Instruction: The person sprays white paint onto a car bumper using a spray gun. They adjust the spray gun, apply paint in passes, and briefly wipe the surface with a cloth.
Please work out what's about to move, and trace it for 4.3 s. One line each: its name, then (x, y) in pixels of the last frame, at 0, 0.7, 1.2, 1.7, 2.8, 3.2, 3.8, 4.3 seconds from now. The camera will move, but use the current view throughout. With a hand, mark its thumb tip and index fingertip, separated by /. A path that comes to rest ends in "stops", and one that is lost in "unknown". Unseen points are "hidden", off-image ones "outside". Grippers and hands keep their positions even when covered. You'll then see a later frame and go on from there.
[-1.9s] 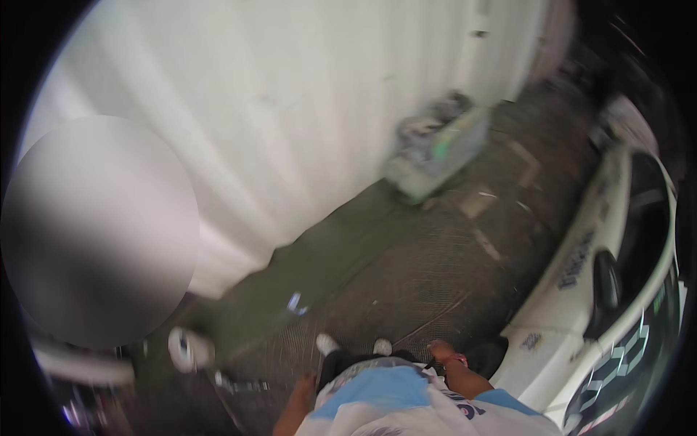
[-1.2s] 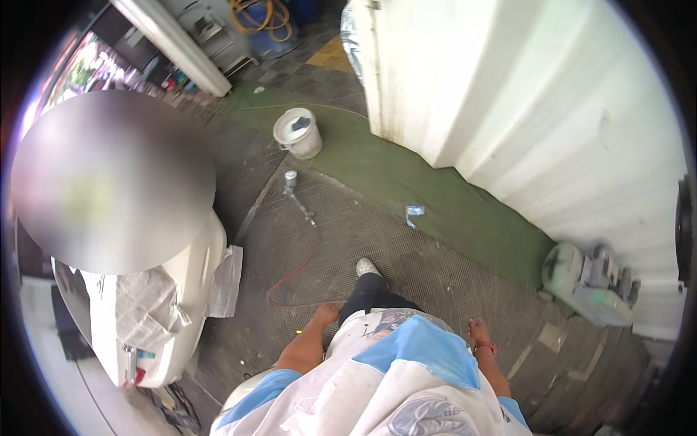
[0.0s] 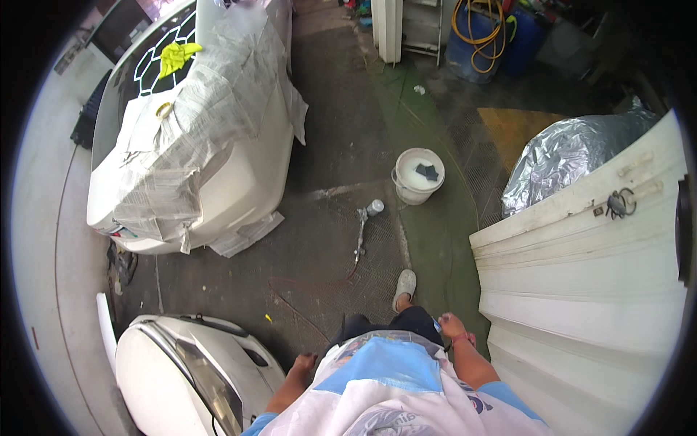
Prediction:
left hand: (319, 357)/(314, 356) (367, 219)/(354, 207) (328, 67)/(305, 61) unknown
right hand: (437, 318)/(442, 316) (442, 246)/(445, 243) (410, 214)/(412, 209) (408, 187)/(408, 182) (437, 165)/(435, 162) (431, 172)/(428, 169) (393, 200)/(393, 196) (363, 236)/(366, 233)

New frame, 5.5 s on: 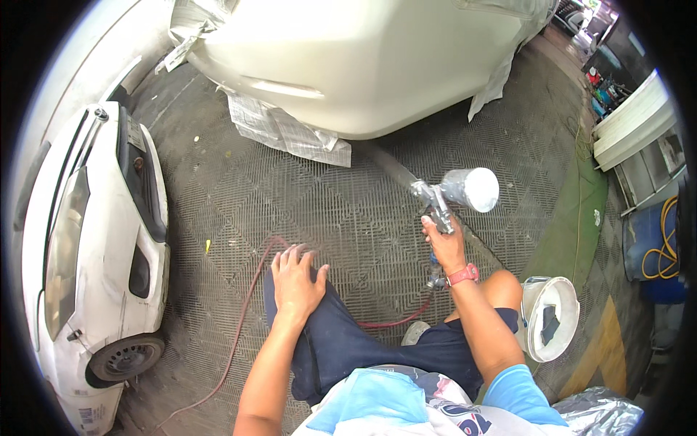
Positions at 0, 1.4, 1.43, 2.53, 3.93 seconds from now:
metal spray gun with paint cup: (441, 203) (375, 238) (376, 238) (383, 231) (403, 199)
left hand: (325, 268)/(315, 253) (383, 292)/(385, 286) (384, 292)/(387, 286) (390, 283)/(395, 276) (390, 257)/(396, 251)
right hand: (423, 222)/(431, 203) (371, 249)/(364, 227) (372, 249)/(365, 229) (382, 239)/(377, 217) (404, 204)/(387, 208)

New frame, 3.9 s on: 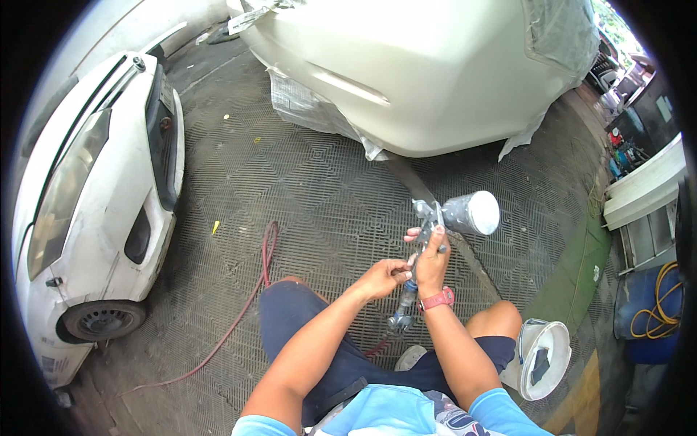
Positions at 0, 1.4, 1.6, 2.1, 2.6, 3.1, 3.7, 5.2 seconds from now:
metal spray gun with paint cup: (435, 222) (467, 254) (468, 252) (457, 240) (461, 240) (469, 246) (460, 256) (461, 240)
left hand: (409, 277)/(415, 272) (431, 297)/(434, 295) (431, 295)/(433, 295) (422, 287)/(425, 287) (424, 290)/(429, 289) (430, 294)/(433, 293) (422, 300)/(425, 299) (430, 289)/(431, 288)
right hand: (440, 226)/(419, 227) (474, 256)/(460, 247) (475, 255)/(462, 246) (462, 243)/(439, 241) (465, 244)/(446, 242) (472, 250)/(452, 247) (465, 258)/(448, 253) (470, 244)/(447, 236)

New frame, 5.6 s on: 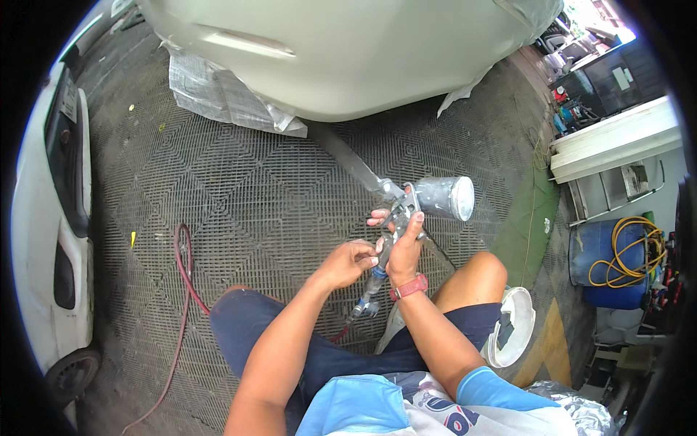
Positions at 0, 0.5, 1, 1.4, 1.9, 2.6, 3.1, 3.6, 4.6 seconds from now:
metal spray gun with paint cup: (407, 205) (443, 169) (465, 134) (484, 130) (437, 155) (385, 196) (393, 181) (467, 146) (472, 142)
red air hose: (188, 283) (242, 314) (326, 304) (330, 279) (293, 317) (223, 282) (223, 282) (282, 298) (327, 296)
left hand: (375, 262)/(376, 258) (343, 305)/(317, 308) (313, 309)/(289, 301) (322, 289)/(301, 285) (264, 309)/(255, 304) (377, 253)/(380, 253) (388, 244)/(385, 235) (345, 312)/(316, 303) (315, 295)/(291, 284)
right hand: (424, 212)/(406, 191) (464, 175)/(438, 158) (482, 132)/(454, 130) (495, 128)/(475, 125) (450, 156)/(421, 158) (407, 199)/(371, 200) (419, 180)/(387, 167) (483, 145)/(457, 144) (487, 143)/(459, 150)

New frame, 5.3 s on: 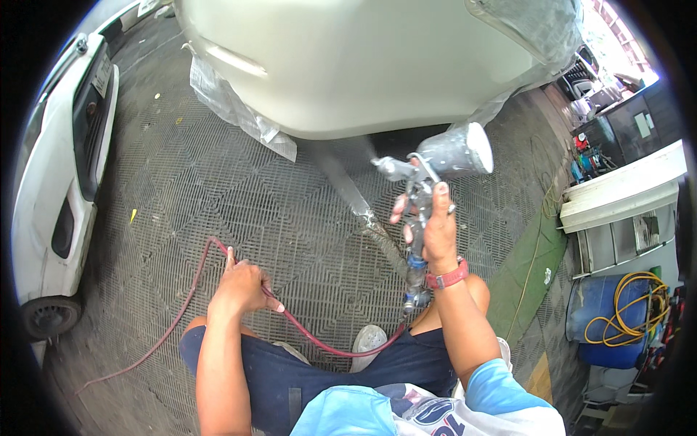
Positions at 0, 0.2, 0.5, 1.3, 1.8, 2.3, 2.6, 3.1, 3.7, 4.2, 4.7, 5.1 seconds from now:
metal spray gun with paint cup: (423, 180) (466, 173) (497, 162) (488, 155) (471, 146) (534, 139) (551, 131) (518, 136) (542, 121) (563, 124) (570, 111) (553, 108)
red air hose: (285, 313) (300, 309) (319, 301) (294, 287) (308, 296) (327, 284) (326, 276) (315, 281) (320, 281) (368, 271) (345, 274) (309, 302)
left hand: (280, 314)/(264, 295) (293, 310)/(275, 290) (312, 306)/(288, 287) (286, 287)/(266, 270) (300, 297)/(280, 277) (317, 293)/(294, 274) (315, 288)/(293, 273) (307, 283)/(287, 265) (313, 286)/(294, 269) (360, 277)/(329, 266) (334, 280)/(304, 271) (303, 305)/(278, 291)
right hand: (446, 182)/(413, 165) (485, 176)/(459, 162) (511, 162)/(485, 163) (506, 159)/(472, 159) (505, 147)/(450, 130) (548, 139)/(521, 141) (561, 128)/(538, 128) (542, 143)/(499, 137) (571, 125)/(524, 103) (575, 125)/(549, 124) (581, 112)/(555, 112) (578, 113)/(530, 95)

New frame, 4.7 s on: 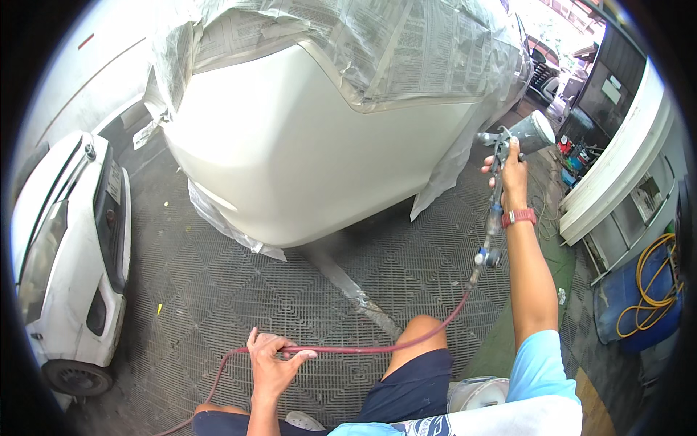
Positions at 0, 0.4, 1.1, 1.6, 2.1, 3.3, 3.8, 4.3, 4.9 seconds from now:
metal spray gun with paint cup: (504, 143) (440, 177) (490, 135) (517, 128) (506, 122) (336, 63) (477, 63) (374, 17) (142, 89)
red air hose: (321, 350) (299, 372) (317, 367) (341, 329) (315, 318) (217, 367) (223, 358) (230, 347) (214, 342)
left hand: (315, 355)/(292, 350) (296, 376)/(276, 366) (314, 372)/(293, 365) (337, 337)/(311, 337) (309, 325)/(284, 328) (182, 346)/(173, 335) (188, 344)/(176, 333) (198, 329)/(191, 317) (187, 312)/(182, 302)
right hand: (514, 139)/(492, 151) (461, 171)/(422, 172) (508, 129)/(475, 143) (529, 121)/(507, 129) (517, 117)/(495, 126) (315, 13)/(334, 79) (489, 18)/(458, 69) outside/(371, 47) (122, 75)/(158, 102)

